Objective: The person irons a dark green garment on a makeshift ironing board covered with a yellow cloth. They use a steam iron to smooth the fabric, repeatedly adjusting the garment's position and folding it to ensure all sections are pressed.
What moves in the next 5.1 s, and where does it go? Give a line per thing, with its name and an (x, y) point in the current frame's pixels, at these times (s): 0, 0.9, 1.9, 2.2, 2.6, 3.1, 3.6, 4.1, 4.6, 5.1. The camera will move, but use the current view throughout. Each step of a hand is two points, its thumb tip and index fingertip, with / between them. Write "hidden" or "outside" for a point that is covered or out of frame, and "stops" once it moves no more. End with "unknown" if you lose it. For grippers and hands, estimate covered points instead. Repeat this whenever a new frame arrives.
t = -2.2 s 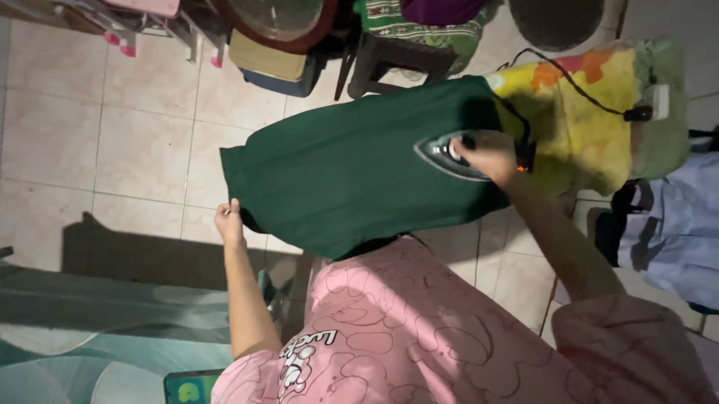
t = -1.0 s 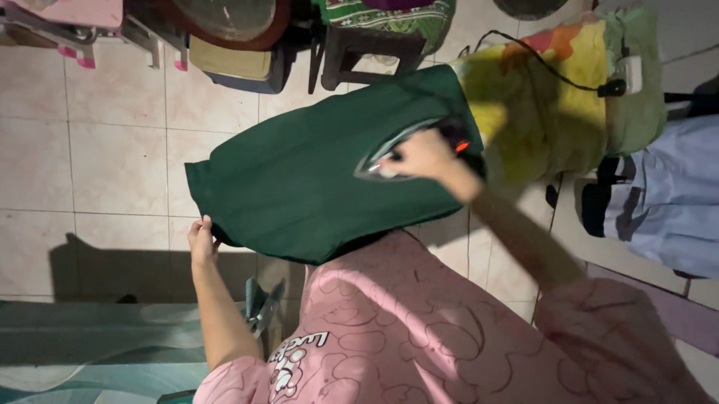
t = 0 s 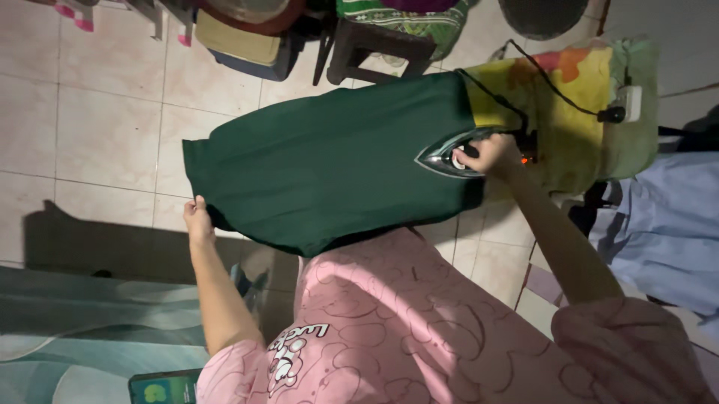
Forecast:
dark green skirt: (335, 162) (343, 157) (337, 161) (336, 163) (340, 166) (362, 175) (343, 176) (363, 149) (341, 158) (340, 164)
black and silver corded iron: (474, 155) (290, 170) (498, 129) (525, 119) (531, 115) stops
left hand: (197, 189)/(201, 194) (204, 186)/(210, 191) (197, 186)/(199, 191) (210, 176)/(209, 176) (239, 211)/(239, 205) (242, 261)/(245, 257) (209, 222)/(217, 220) (243, 140)/(255, 141) (180, 185)/(196, 188) (210, 209)/(212, 212)
right hand: (455, 153)/(472, 152) (241, 173)/(269, 165) (513, 103)/(525, 107) (535, 83)/(557, 80) (451, 126)/(463, 123) (560, 185)/(556, 184) (471, 148)/(476, 151) (554, 87)/(549, 89) (484, 114)/(495, 104) (461, 207)/(475, 192)

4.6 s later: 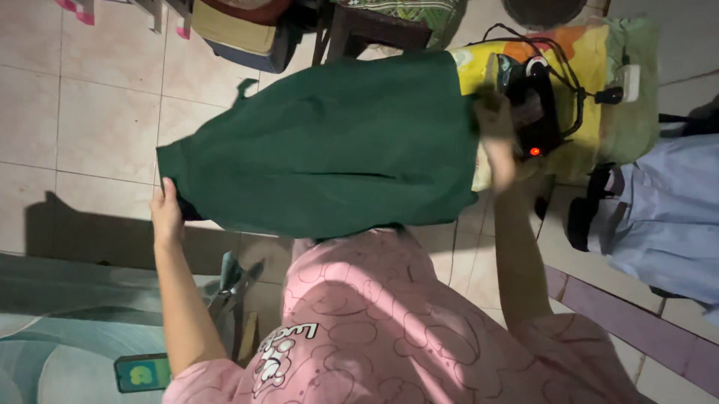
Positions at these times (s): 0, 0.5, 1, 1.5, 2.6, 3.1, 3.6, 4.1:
dark green skirt: (331, 151) (330, 157) (345, 170) (335, 153) (327, 156) (325, 158) (326, 161) (323, 163)
black and silver corded iron: (526, 108) (526, 108) (526, 108) (526, 108) (526, 108) (526, 108) (521, 116) (394, 156)
left hand: (166, 178)/(183, 182) (197, 203)/(200, 205) (208, 226)/(210, 228) (201, 202)/(201, 205) (195, 195)/(193, 192) (193, 195)/(192, 193) (192, 201)/(196, 199) (196, 206)/(200, 203)
right hand: (478, 107)/(490, 97) (455, 203)/(469, 188) (492, 215)/(488, 202) (452, 150)/(459, 144) (446, 153)/(469, 117) (459, 127)/(489, 104) (538, 77)/(544, 90) (396, 159)/(406, 143)

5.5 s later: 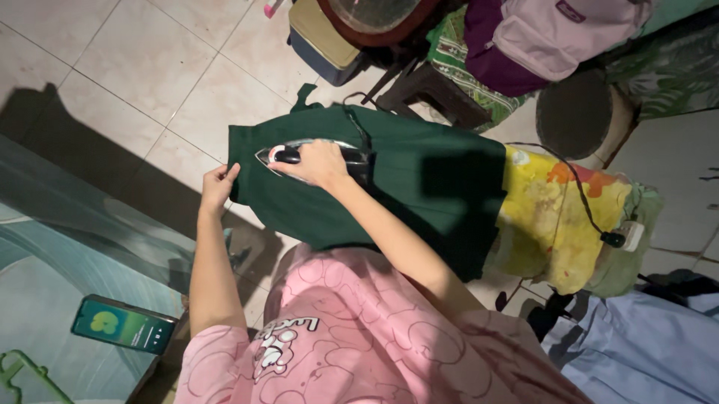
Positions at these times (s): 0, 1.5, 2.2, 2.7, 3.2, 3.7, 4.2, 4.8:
black and silver corded iron: (315, 162) (358, 173) (419, 177) (511, 194) (439, 225) (354, 189) (373, 190) (485, 225)
left hand: (238, 166)/(242, 169) (233, 168)/(233, 175) (236, 163)/(238, 167) (231, 158)/(230, 163) (223, 161)/(226, 166) stops
right hand: (272, 168)/(308, 163) (323, 183)/(353, 176) (400, 175)/(417, 172) (508, 178)/(515, 182) (422, 230)/(439, 222) (317, 195)/(346, 192) (338, 195)/(360, 191) (467, 229)/(478, 221)

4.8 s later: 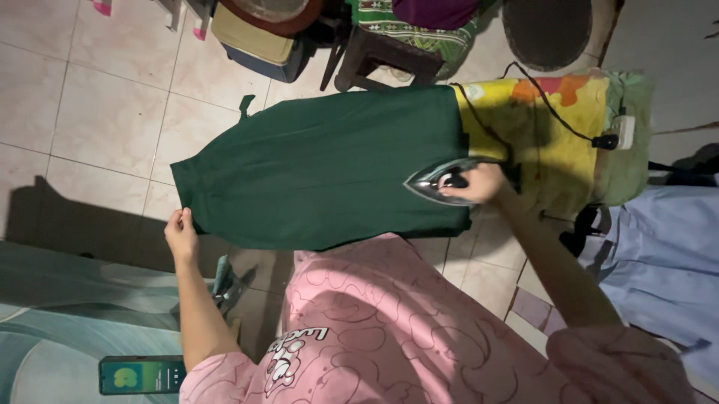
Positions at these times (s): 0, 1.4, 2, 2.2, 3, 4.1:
black and silver corded iron: (461, 183) (358, 158) (448, 152) (396, 159) (271, 176) (466, 145)
left hand: (187, 204)/(191, 211) (208, 204)/(212, 209) (192, 199)/(197, 200) (193, 194)/(197, 197) (199, 195)/(208, 194) (191, 212)/(196, 215)
right hand: (443, 193)/(455, 180) (333, 152)/(361, 155) (436, 146)/(447, 142) (376, 163)/(390, 155) (230, 191)/(263, 176) (469, 128)/(474, 126)

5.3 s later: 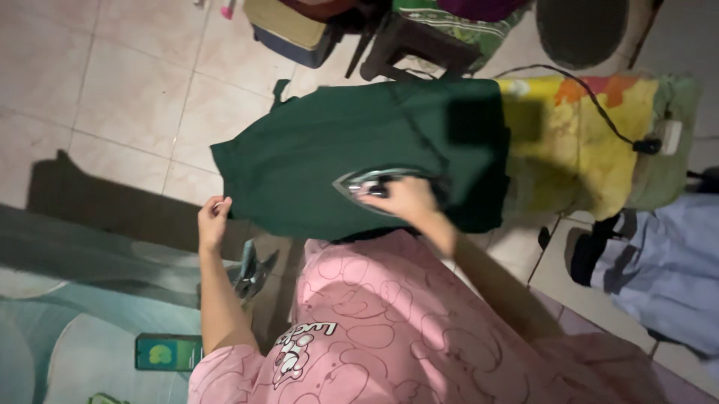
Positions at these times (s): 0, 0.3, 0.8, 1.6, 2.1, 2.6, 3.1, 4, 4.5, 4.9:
dark green skirt: (362, 159) (357, 164) (356, 163) (359, 162) (360, 161) (367, 165) (392, 157) (415, 176) (396, 166) (390, 180)
black and silver corded iron: (389, 191) (478, 187) (414, 185) (397, 162) (500, 151) (549, 149) (573, 144) stops
left hand: (231, 198)/(229, 200) (226, 202)/(226, 203) (214, 193)/(222, 200) (222, 182)/(225, 187) (220, 183)/(224, 188) (237, 170)/(241, 167) (334, 179)/(324, 178) (293, 229)/(287, 228) (270, 217)/(281, 222) (283, 242)/(280, 249)
right hand: (363, 200)/(386, 192) (463, 198)/(485, 182) (387, 200)/(412, 190) (364, 157)/(392, 165) (493, 136)/(509, 154) (559, 111)/(582, 110) (480, 121)/(481, 133) (580, 248)/(574, 239) (511, 209)/(503, 205) (499, 243)/(486, 235)

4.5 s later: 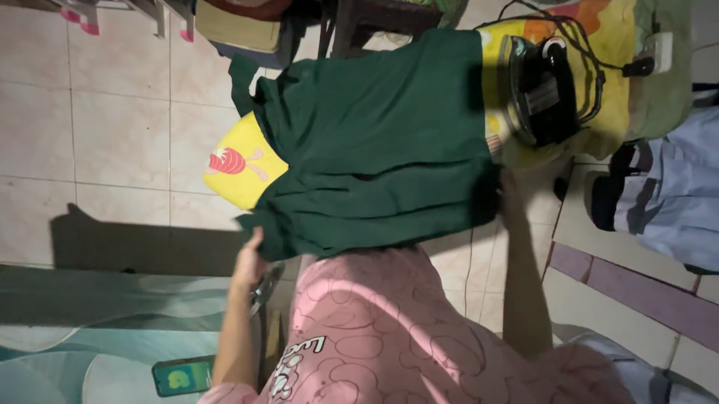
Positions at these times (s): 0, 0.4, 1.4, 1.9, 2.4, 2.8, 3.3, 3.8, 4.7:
dark green skirt: (376, 151) (374, 167) (385, 146) (360, 139) (357, 142) (357, 140) (358, 138) (364, 150) (362, 147)
black and silver corded iron: (541, 92) (541, 92) (541, 92) (541, 92) (541, 92) (541, 92) (541, 92) (522, 128) (269, 192)
left hand: (260, 228)/(275, 230) (282, 249)/(282, 255) (231, 211)/(241, 208) (215, 187)/(222, 187) (207, 180)/(218, 181) (208, 177)/(218, 180) (210, 177)/(221, 180) (212, 184)/(217, 185) (218, 183)/(230, 183)
right hand: (507, 171)/(500, 167) (499, 210)/(486, 203) (564, 190)/(557, 188) (490, 130)/(508, 111) (480, 126)/(492, 123) (481, 126)/(493, 121) (483, 128)/(501, 101) (535, 109)/(545, 113) (258, 200)/(292, 188)

